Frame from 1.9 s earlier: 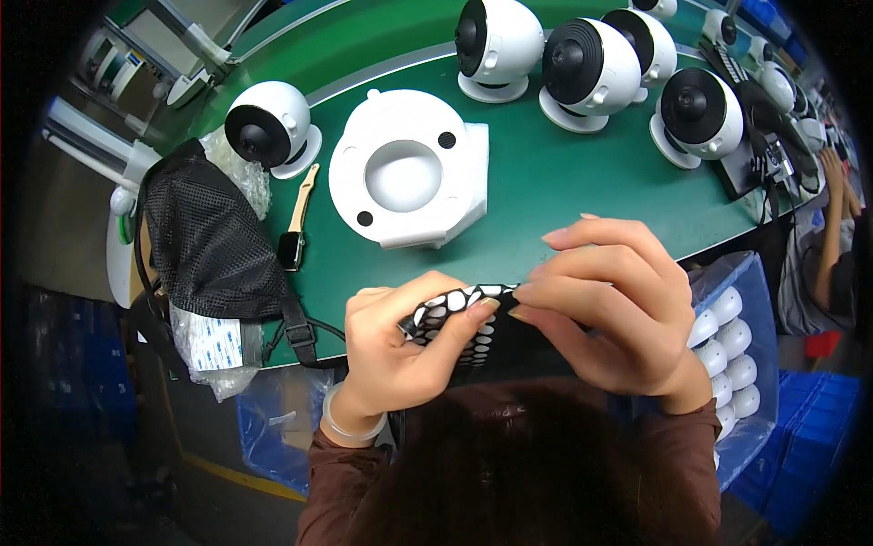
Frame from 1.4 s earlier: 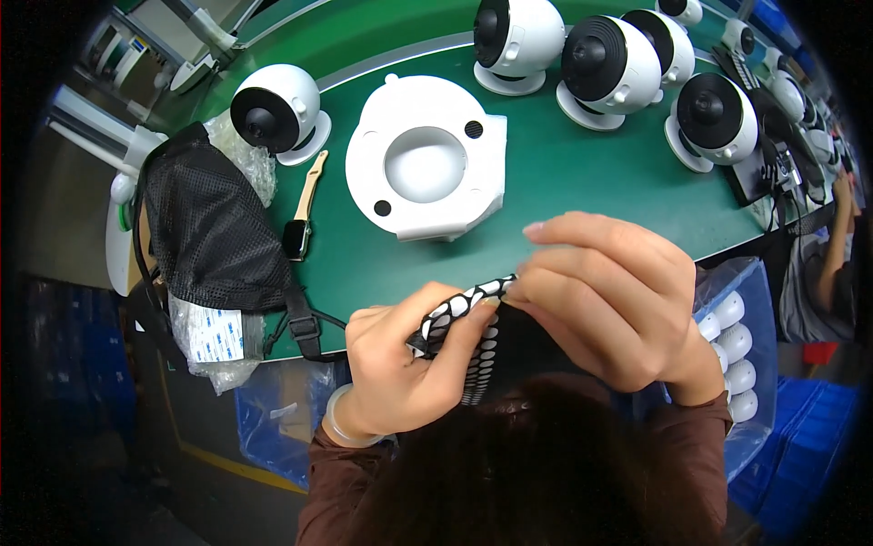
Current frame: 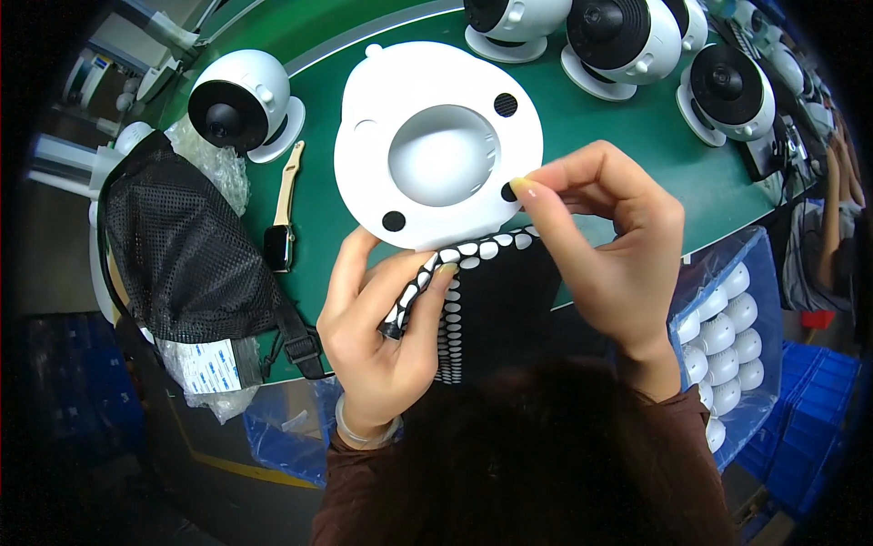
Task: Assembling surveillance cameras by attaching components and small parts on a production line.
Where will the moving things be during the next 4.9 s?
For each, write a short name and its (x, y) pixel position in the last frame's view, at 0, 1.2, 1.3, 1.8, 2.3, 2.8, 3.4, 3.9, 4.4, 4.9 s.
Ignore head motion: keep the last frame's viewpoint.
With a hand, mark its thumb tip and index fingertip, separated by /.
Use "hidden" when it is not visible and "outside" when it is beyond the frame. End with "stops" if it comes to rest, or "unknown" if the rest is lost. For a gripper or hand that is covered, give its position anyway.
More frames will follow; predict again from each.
black sheet of adhesive pads: (484, 300) (481, 337) (480, 335) (478, 327) (445, 311) (437, 311) (437, 312) (438, 311) (474, 296) (471, 297)
white spherical camera with ring base: (439, 143) (456, 135) (456, 135) (456, 135) (456, 135) (456, 135) (456, 135) (456, 135) (451, 132) (448, 131)
small round black pad: (510, 191) (532, 172) (532, 172) (532, 172) (532, 172) hidden hidden hidden hidden hidden
left hand: (433, 273)/(424, 248) (465, 304)/(445, 290) (460, 301)/(444, 289) (463, 298)/(450, 282) (429, 274)/(414, 266) (414, 281)/(397, 268) unknown
right hand: (527, 186)/(537, 179) (540, 277)/(541, 269) (538, 276)/(537, 271) (538, 270)/(541, 255) (529, 281)/(529, 281) (502, 243)/(488, 232) (497, 246)/(482, 236) (499, 240)/(489, 233) (455, 108)/(457, 91) (438, 109)/(456, 88)

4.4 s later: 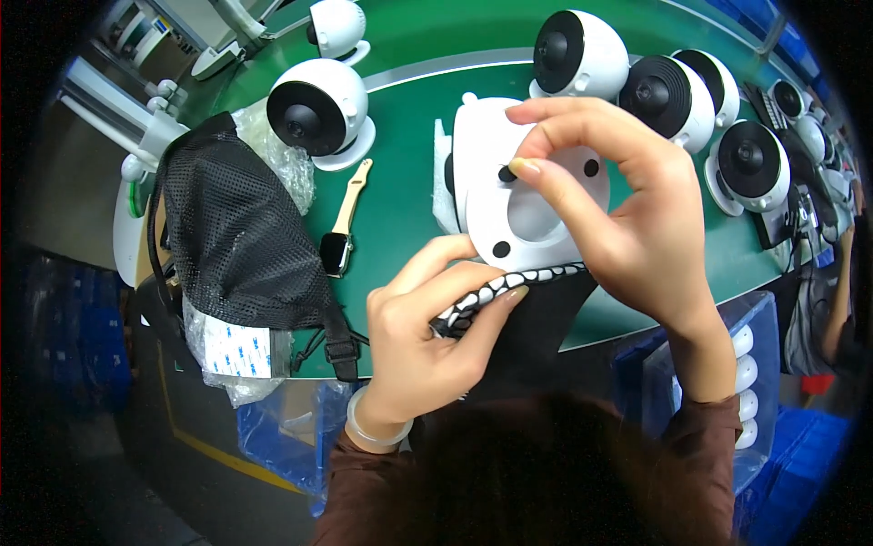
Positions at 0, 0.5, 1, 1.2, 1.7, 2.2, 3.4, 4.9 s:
black sheet of adhesive pads: (521, 321) (518, 322) (492, 328) (466, 330) (474, 361) (502, 363) (517, 343) (500, 350)
white spherical camera with ring base: (525, 184) (521, 182) (533, 191) (549, 116) (336, 23) (383, 25) outside outside
white spherical camera with ring base: (336, 27) (336, 27) (336, 27) (336, 27) (336, 27) (336, 27) (552, 213) (524, 197)
small round black pad: hidden hidden (569, 248) (595, 148) hidden hidden hidden hidden
small round black pad: (506, 173) (494, 173) (497, 133) hidden hidden hidden hidden hidden
left hand: (510, 290)/(505, 271) (510, 287)/(505, 271) (471, 308)/(462, 293) (445, 320)/(434, 302) (455, 360)/(448, 351) (460, 371)/(446, 359) (496, 320)/(488, 296) (468, 336)/(456, 323)
right hand: (538, 169)/(542, 155) (522, 165)/(538, 151) (498, 131)/(506, 153) (486, 36)/(510, 61) (352, 43)/(357, 42) (419, 58)/(413, 58) (501, 177)/(524, 146) (605, 303)/(635, 250)

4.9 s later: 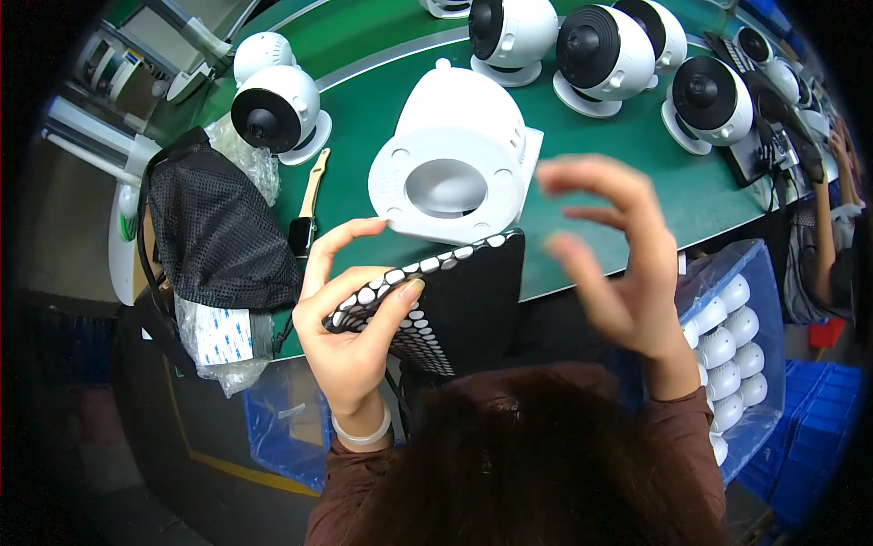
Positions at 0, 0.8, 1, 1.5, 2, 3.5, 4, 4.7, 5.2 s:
black sheet of adhesive pads: (450, 303) (476, 279) (475, 276) (474, 274) (494, 294) (489, 281) stops
white spherical camera with ring base: (454, 153) (458, 147) (455, 146) (460, 146) (483, 140) (467, 151) stops
small round black pad: hidden hidden hidden hidden (460, 195) (424, 206) stops
left hand: (416, 291)/(402, 279) (446, 261)/(431, 238) (448, 264)/(431, 237) (452, 255)/(441, 228) (481, 261)/(474, 242) (464, 260)/(453, 249) (463, 257)/(452, 237) stops
right hand: (548, 242)/(559, 177) (574, 205)/(575, 183) (572, 231)/(574, 214) (584, 256)/(580, 238) (481, 183)/(486, 172) (566, 246)/(565, 226) (580, 278)/(590, 274) (558, 236)/(560, 224) (561, 193)/(564, 186)

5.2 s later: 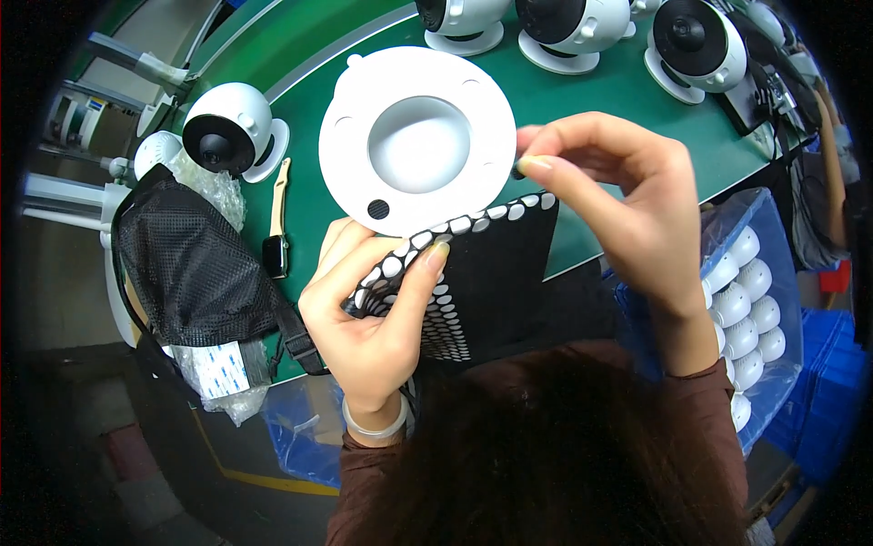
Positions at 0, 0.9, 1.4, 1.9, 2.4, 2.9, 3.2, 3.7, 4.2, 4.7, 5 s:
black sheet of adhesive pads: (471, 276) (451, 296) (493, 321) (507, 326) (493, 317) (463, 287) (459, 278) (454, 281) (428, 296) (432, 310) (437, 290)
small round black pad: (518, 171) (499, 169) stops
small round black pad: hidden hidden hidden hidden hidden (509, 83) (486, 88) (482, 86) stops
left hand: (438, 254)/(418, 242) (417, 300)/(403, 277) (436, 306)/(424, 301) (483, 307)/(480, 284) (470, 281)/(463, 270) (420, 272)/(408, 244) (418, 256)/(408, 230) (421, 255)/(410, 229) (387, 293)/(374, 272) (395, 296)/(382, 280) (397, 277)/(386, 259)
right hand: (535, 169)/(539, 160) (555, 208)/(562, 117) (548, 304)/(550, 255) (553, 295)/(561, 279) (540, 268)/(535, 247) (527, 86)/(528, 74) (497, 78)/(498, 70) unknown

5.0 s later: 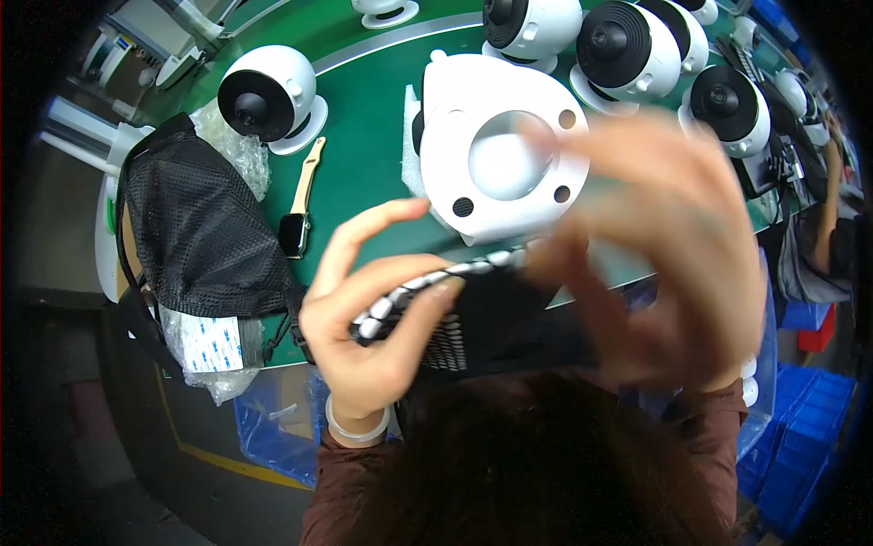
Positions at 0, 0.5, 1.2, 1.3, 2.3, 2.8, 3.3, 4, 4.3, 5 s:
black sheet of adhesive pads: (477, 303) (491, 292) (497, 289) (496, 288) (448, 330) (447, 312) (446, 323) (433, 326) (433, 304) (436, 326)
white spherical camera with ring base: (503, 143) (477, 136) (473, 138) (471, 136) (337, 2) outside stops
left hand: (437, 284)/(433, 265) (470, 262)/(463, 237) (472, 258)/(465, 232) (471, 256)/(464, 231) (427, 328)/(424, 306) (423, 312)/(420, 290) (387, 317)/(391, 298) (377, 322)/(385, 306) (364, 325)/(376, 315) (394, 330)/(393, 312)
right hand: (559, 244)/(550, 233) (498, 113)/(501, 104) (478, 117)/(494, 87) (473, 107)/(479, 77) (391, 28)/(394, 30) (411, 48)/(404, 40) (657, 332)/(665, 285) (593, 238)/(643, 176) (599, 237)/(637, 201) (630, 193)/(637, 142)

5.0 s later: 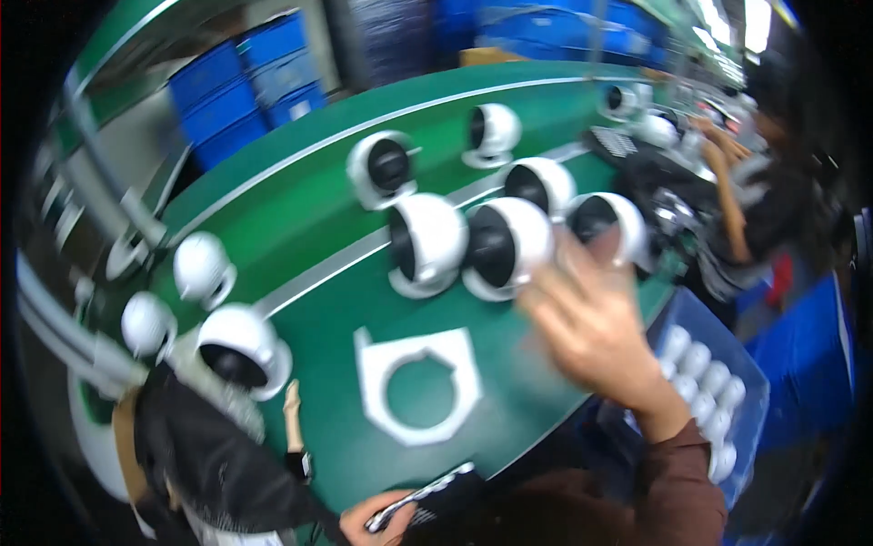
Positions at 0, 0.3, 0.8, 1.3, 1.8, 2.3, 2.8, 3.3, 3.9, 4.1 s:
black sheet of adhesive pads: (434, 497) (443, 500) (437, 509) (433, 493) (460, 482) (456, 504) (460, 506) (454, 499) (454, 490) (478, 481)
white spherical camera with ring base: (203, 269) (203, 269) (225, 249) (207, 251) (418, 396) (409, 405) (409, 405) (409, 405) (409, 405) (425, 397)
left hand: (403, 509)/(397, 497) (429, 504)/(421, 491) (437, 508)/(431, 497) (425, 502)/(418, 486) (435, 471)/(425, 458) (417, 505)/(410, 496) (431, 508)/(423, 500) (420, 495)/(411, 487) (418, 480)/(409, 471) (450, 469)/(443, 455)
right hand: (533, 384)/(527, 356) (279, 302)/(222, 257) (244, 275)/(212, 231) (229, 214)/(217, 110) (397, 340)/(397, 324) (498, 483)/(484, 456) (511, 466)/(501, 459) (501, 450)/(496, 451) (516, 470)/(518, 475) (475, 448)/(470, 448)

